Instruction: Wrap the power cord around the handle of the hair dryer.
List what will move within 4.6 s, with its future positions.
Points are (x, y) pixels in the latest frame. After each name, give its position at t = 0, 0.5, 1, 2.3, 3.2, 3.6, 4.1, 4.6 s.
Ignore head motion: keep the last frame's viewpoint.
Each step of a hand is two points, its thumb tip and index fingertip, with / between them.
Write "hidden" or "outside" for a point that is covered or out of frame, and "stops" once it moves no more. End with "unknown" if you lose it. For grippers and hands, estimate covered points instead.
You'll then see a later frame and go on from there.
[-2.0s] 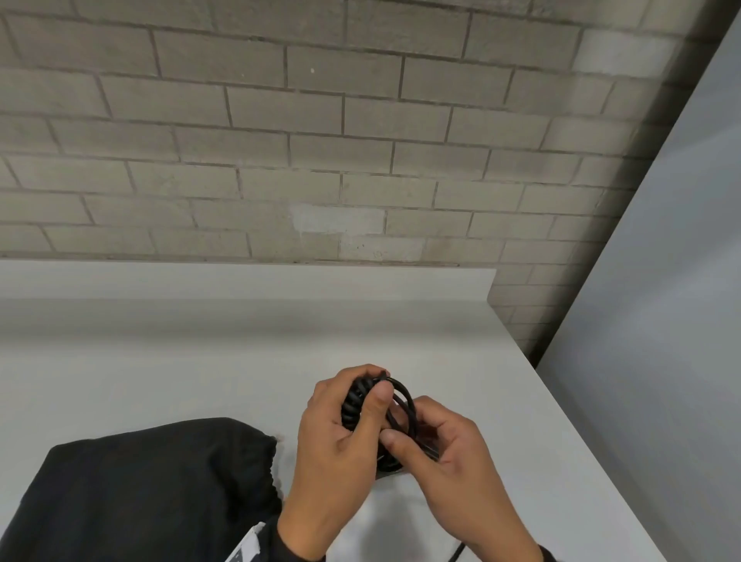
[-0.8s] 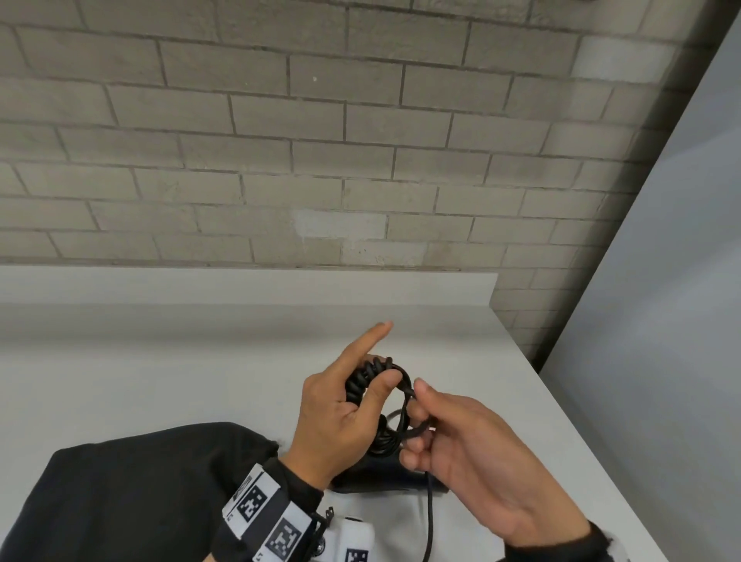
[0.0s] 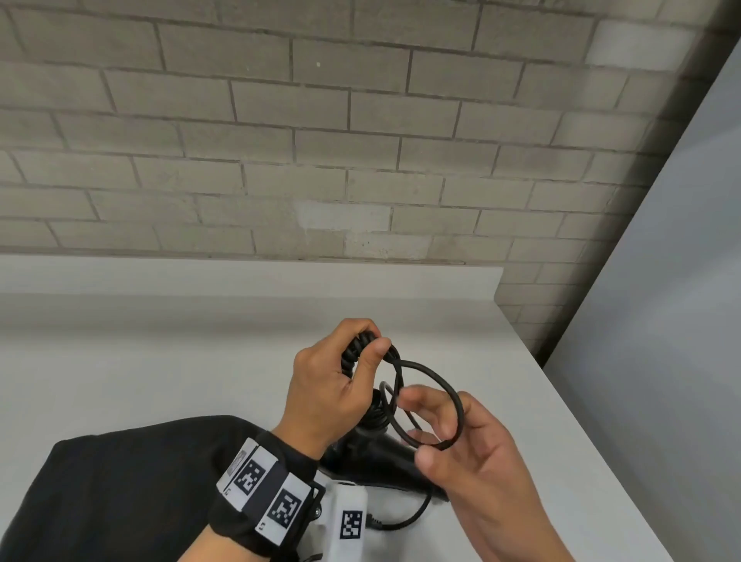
black power cord: (394, 382) (392, 380) (379, 376) (376, 375) (382, 380) (376, 378) (366, 366) (372, 362)
left hand: (380, 337)/(377, 340) (382, 335)/(380, 341) (365, 332)/(364, 337) (360, 336)/(361, 339) (370, 344)/(374, 351) (387, 364)/(373, 358) (369, 349)/(365, 345) (368, 333)/(363, 309)
right hand: (417, 461)/(440, 445) (404, 440)/(404, 427) (522, 470)/(501, 454) (492, 439)/(491, 461) (415, 362)/(414, 360) (388, 319)/(383, 324) (357, 395)/(364, 366) (373, 383)/(371, 366)

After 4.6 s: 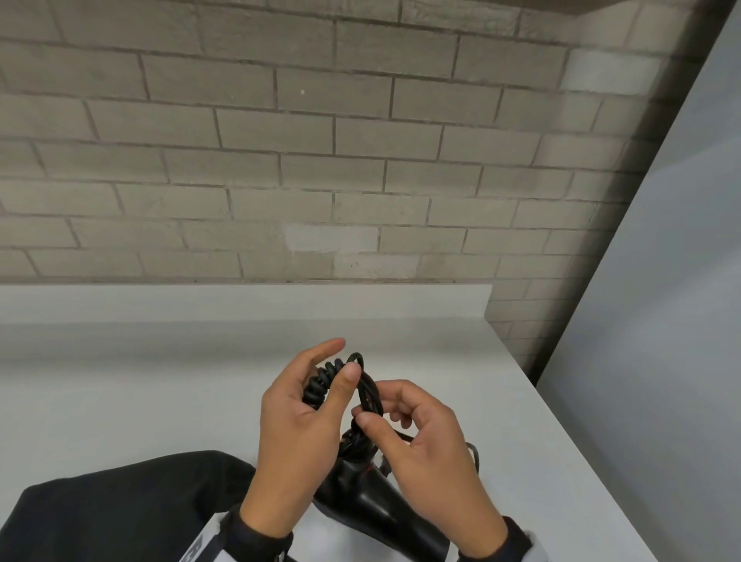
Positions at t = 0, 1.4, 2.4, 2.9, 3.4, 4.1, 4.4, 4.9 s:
black hair dryer: (368, 501) (366, 513) (371, 512) (368, 513) (357, 498) (358, 501) (350, 500) (360, 507)
black power cord: (359, 396) (363, 402) (374, 401) (379, 403) (357, 387) (364, 394) (357, 394) (371, 405)
left hand: (353, 367)/(348, 341) (365, 369)/(367, 346) (368, 363)/(364, 358) (368, 367)/(367, 362) (348, 351)/(344, 352) (356, 363)/(353, 357) (345, 361)/(345, 359) (361, 368)/(359, 365)
right hand: (361, 417)/(358, 400) (385, 394)/(374, 392) (443, 427)/(428, 378) (401, 446)/(391, 441) (476, 441)/(485, 421) (394, 460)/(379, 454) (486, 488)/(486, 497) (444, 482)/(462, 500)

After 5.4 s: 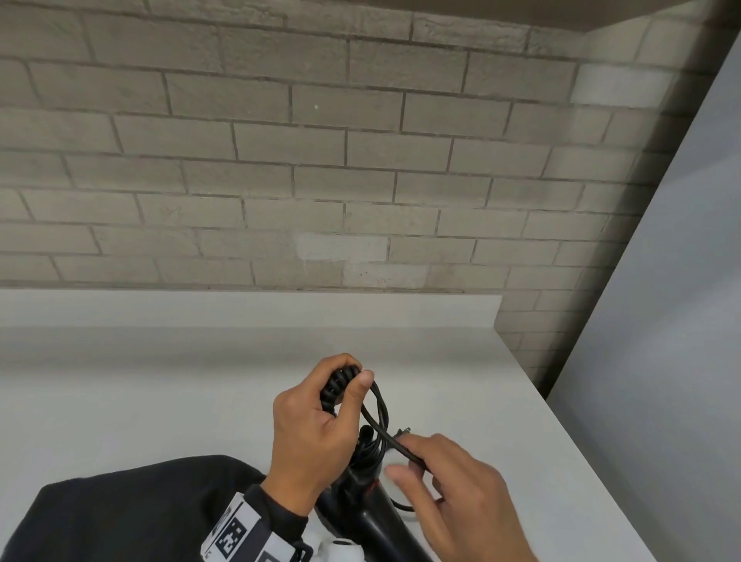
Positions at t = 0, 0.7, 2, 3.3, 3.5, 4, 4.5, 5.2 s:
black hair dryer: (365, 516) (357, 519) (357, 506) (383, 508) stops
black power cord: (375, 415) (368, 411) (365, 395) (382, 406) (382, 397) (402, 417) (401, 403) (386, 406)
left hand: (366, 378)/(365, 373) (389, 418)/(371, 382) (360, 374)/(362, 359) (389, 374)/(388, 373) (379, 365)/(376, 367) (399, 378)/(386, 387) (393, 370)/(383, 376) (372, 366)/(373, 368)
right hand: (393, 464)/(391, 449) (387, 349)/(376, 353) (374, 414)/(386, 388) (389, 414)/(398, 382) (387, 433)/(401, 396) (444, 440)/(407, 394) (389, 453)/(394, 435) (477, 456)/(473, 424)

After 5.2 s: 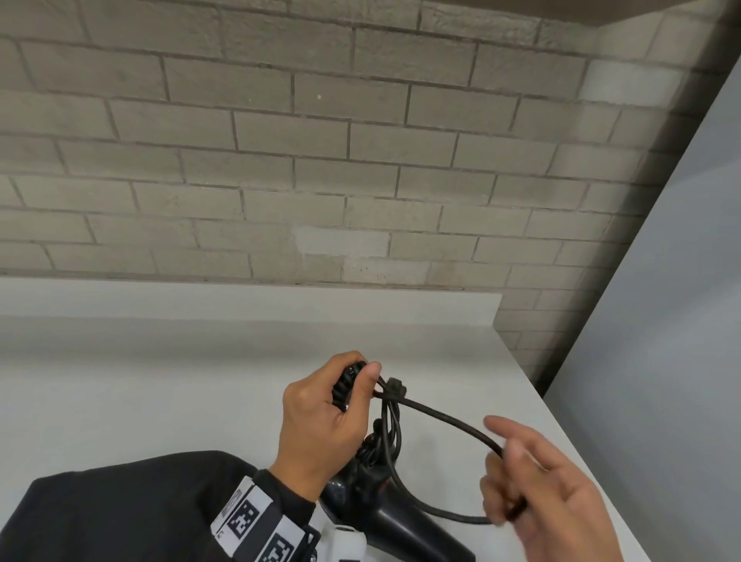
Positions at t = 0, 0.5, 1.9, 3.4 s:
black hair dryer: (380, 510) (370, 508) (370, 522) (363, 517)
black power cord: (388, 408) (393, 413) (379, 426) (373, 414)
left hand: (373, 366)/(374, 367) (389, 372)/(383, 376) (403, 424)/(382, 400) (369, 373)/(375, 390)
right hand: (484, 463)/(477, 428) (374, 481)/(386, 460) (532, 500)/(531, 480) (456, 449)/(443, 452)

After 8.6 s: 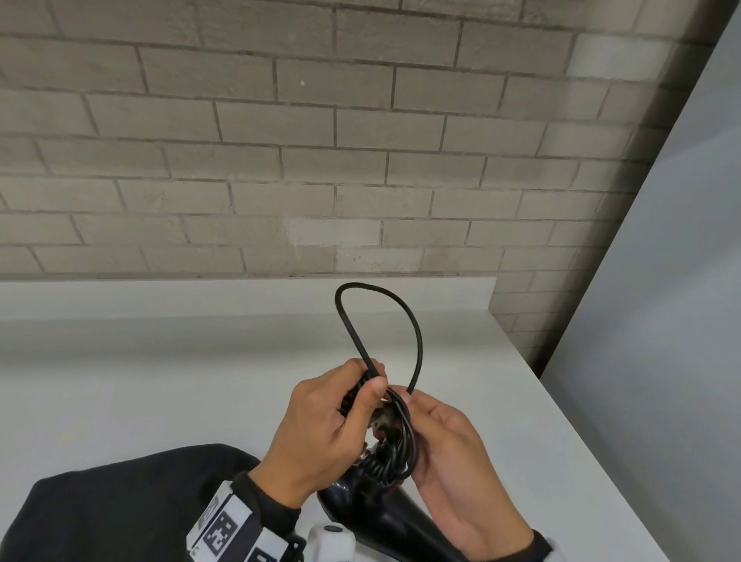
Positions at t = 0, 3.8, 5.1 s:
black hair dryer: (379, 513) hidden (392, 506)
black power cord: (390, 406) hidden (401, 416)

